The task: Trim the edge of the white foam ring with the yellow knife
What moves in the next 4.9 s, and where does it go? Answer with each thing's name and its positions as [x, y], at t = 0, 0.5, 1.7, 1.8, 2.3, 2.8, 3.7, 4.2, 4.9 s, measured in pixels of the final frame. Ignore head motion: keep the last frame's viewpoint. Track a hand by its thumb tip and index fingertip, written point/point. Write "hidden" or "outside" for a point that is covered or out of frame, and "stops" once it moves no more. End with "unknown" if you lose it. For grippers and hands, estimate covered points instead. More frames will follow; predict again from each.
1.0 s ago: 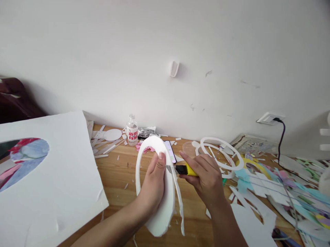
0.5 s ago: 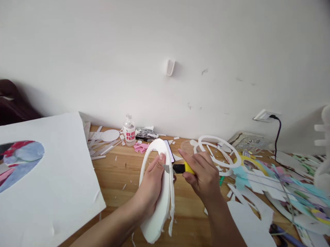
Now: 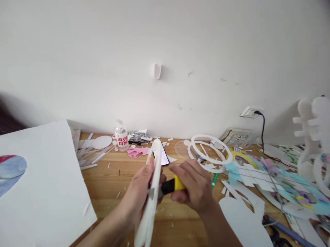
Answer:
white foam ring: [150, 193] [150, 191] [148, 187] [154, 187] [143, 180] [149, 188] [150, 187] [153, 187] [157, 187]
yellow and black utility knife: [174, 185] [171, 195] [177, 197] [174, 204] [173, 210] [175, 194] [181, 186] [183, 189] [189, 183]
left hand: [152, 156]/[156, 178] [151, 159]/[156, 179] [147, 168]/[153, 187] [158, 174]/[158, 188] [140, 164]/[143, 185] [151, 157]/[153, 181] [151, 160]/[155, 184] [152, 166]/[154, 192] [154, 172]/[160, 197]
right hand: [174, 197]/[170, 167] [166, 209]/[170, 179] [174, 214]/[177, 180] [168, 224]/[174, 187] [166, 229]/[176, 190] [170, 204]/[177, 179] [178, 197]/[181, 175] [179, 199]/[182, 174] [185, 192]/[187, 172]

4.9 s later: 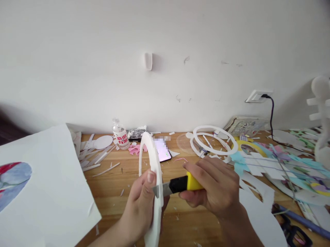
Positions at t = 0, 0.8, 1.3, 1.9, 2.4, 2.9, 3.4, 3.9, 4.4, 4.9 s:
white foam ring: [153, 189] [145, 188] [147, 192] [150, 189] [152, 185] [150, 184] [148, 182] [136, 175] [135, 173] [146, 180]
yellow and black utility knife: [186, 183] [190, 180] [183, 185] [183, 182] [195, 171] [184, 185] [190, 186] [183, 215] [180, 220] [174, 185]
left hand: [149, 173]/[157, 198] [158, 172]/[161, 183] [146, 164]/[153, 189] [150, 164]/[156, 187] [150, 173]/[157, 192] unknown
right hand: [181, 194]/[185, 170] [188, 191]/[186, 166] [182, 198]/[180, 170] [179, 193]/[180, 169] [191, 178]/[190, 159] [181, 196]/[181, 169] [189, 199]/[184, 169] [188, 246]/[175, 187] outside/[176, 192] [165, 199]/[177, 177]

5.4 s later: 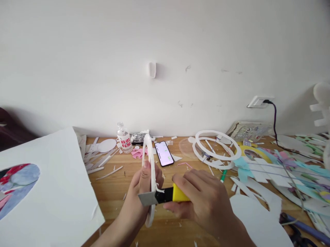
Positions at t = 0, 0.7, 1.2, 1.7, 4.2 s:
white foam ring: [150, 180] [149, 180] [152, 181] [154, 180] [153, 193]
yellow and black utility knife: [172, 194] [177, 185] [177, 183] [180, 180] [184, 183]
left hand: [150, 160]/[154, 182] [151, 160]/[154, 184] [153, 164]/[157, 185] [154, 166]/[161, 189] [151, 164]/[159, 184]
right hand: [163, 207]/[177, 185] [168, 197]/[179, 177] [169, 192]/[179, 174] [172, 188]/[181, 170] [178, 192]/[183, 173]

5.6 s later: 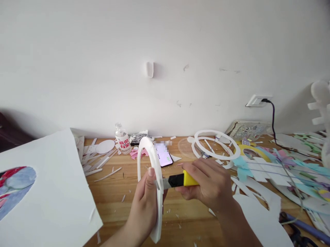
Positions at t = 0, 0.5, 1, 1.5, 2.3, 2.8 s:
yellow and black utility knife: [183, 180] [188, 177] [183, 186] [182, 187] [181, 190] [179, 194]
left hand: [152, 171]/[159, 189] [159, 176]/[163, 193] [147, 165]/[157, 191] [149, 170]/[160, 194] [144, 168]/[155, 187] [143, 169]/[153, 189]
right hand: [175, 186]/[183, 169] [180, 183]/[188, 168] [176, 195]/[184, 175] [175, 197]/[182, 175] [173, 201]/[180, 179] [172, 206]/[180, 181]

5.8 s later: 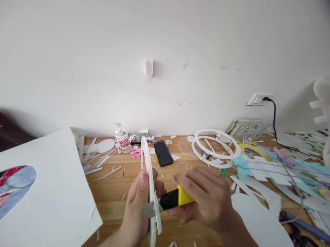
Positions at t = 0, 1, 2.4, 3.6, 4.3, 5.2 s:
white foam ring: [150, 191] [153, 186] [160, 180] [156, 189] [151, 188] [155, 187]
yellow and black utility knife: [177, 197] [184, 184] [189, 183] [198, 174] [181, 193] [193, 185]
left hand: [144, 171]/[153, 189] [153, 173]/[159, 187] [161, 181]/[171, 185] [151, 176]/[162, 197] [149, 170]/[157, 187] [150, 184]/[162, 202]
right hand: [169, 213]/[177, 182] [176, 195]/[183, 173] [181, 190]/[187, 170] [188, 180]/[194, 163] [173, 203]/[180, 179] [185, 198]/[189, 174]

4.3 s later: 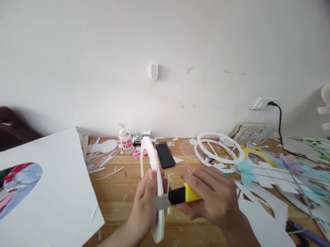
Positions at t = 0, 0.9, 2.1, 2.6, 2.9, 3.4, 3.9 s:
yellow and black utility knife: [184, 195] [196, 187] [198, 187] [186, 191] [192, 181] [197, 177] [183, 198]
left hand: [153, 170]/[160, 188] [154, 185]/[165, 203] [178, 196]/[180, 184] [159, 171]/[161, 196] [154, 171]/[162, 198] [157, 177]/[164, 205] [155, 172]/[163, 191]
right hand: [177, 204]/[183, 180] [188, 200]/[192, 176] [194, 196]/[196, 173] [179, 200]/[184, 177] [186, 188]/[189, 171] [190, 182]/[196, 168] [177, 206]/[182, 182]

